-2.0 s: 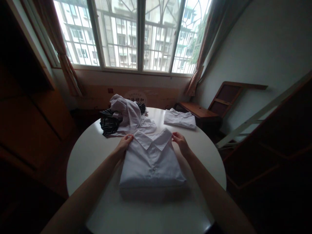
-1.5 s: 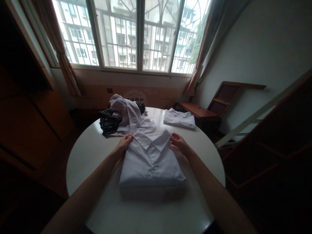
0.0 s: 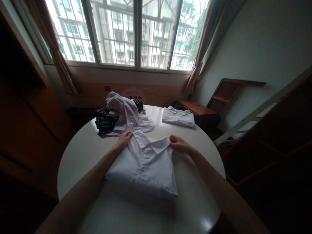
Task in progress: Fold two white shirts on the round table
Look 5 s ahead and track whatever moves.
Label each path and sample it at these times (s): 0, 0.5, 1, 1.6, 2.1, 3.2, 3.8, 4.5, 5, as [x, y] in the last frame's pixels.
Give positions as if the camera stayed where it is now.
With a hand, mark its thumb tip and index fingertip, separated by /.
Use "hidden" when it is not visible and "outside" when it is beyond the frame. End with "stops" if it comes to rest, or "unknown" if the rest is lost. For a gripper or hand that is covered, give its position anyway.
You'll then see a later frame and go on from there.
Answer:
left hand: [134, 134]/[133, 136] [133, 134]/[133, 136] [121, 147]/[118, 153] [116, 176]/[121, 173] [118, 174]/[122, 174] [116, 179]/[120, 181] [117, 178]/[117, 182] [115, 178]/[114, 182] [114, 176]/[109, 188]
right hand: [167, 144]/[169, 143] [169, 141]/[170, 144] [178, 150]/[180, 155] [174, 182]/[177, 184] [176, 182]/[177, 185] [175, 180]/[174, 182] [176, 178]/[179, 180] [176, 180]/[186, 182] [181, 176]/[182, 185]

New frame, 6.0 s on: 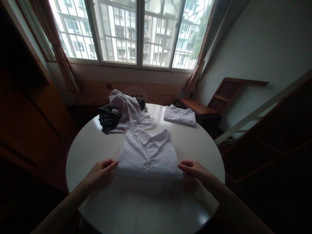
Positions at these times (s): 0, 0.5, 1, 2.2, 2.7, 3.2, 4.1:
left hand: [119, 162]/[117, 170] [119, 170]/[118, 178] [116, 176]/[119, 177] [120, 164]/[123, 159] [118, 159]/[121, 154] [115, 154]/[117, 151] [112, 155]/[108, 159]
right hand: [176, 167]/[181, 171] [180, 175]/[181, 178] [178, 179]/[177, 181] [174, 167]/[171, 157] [172, 165]/[169, 170] [173, 165]/[171, 170] [177, 159]/[174, 163]

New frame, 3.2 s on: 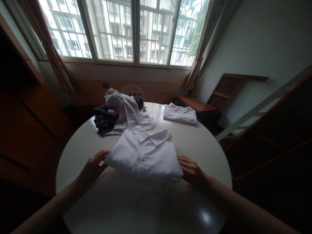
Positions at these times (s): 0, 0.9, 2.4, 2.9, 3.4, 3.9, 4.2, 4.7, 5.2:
left hand: [111, 160]/[113, 156] [108, 162]/[103, 166] [116, 157]/[114, 154] [116, 159]/[117, 158] [119, 167]/[125, 160] [117, 160]/[120, 158] [115, 167]/[117, 171] [115, 164]/[112, 171] unknown
right hand: [176, 170]/[174, 175] [180, 164]/[177, 168] [174, 161]/[177, 166] [176, 162]/[177, 165] [178, 160]/[175, 169] [173, 168]/[173, 172] [174, 173]/[172, 177] [176, 170]/[182, 178] [177, 167]/[183, 176]

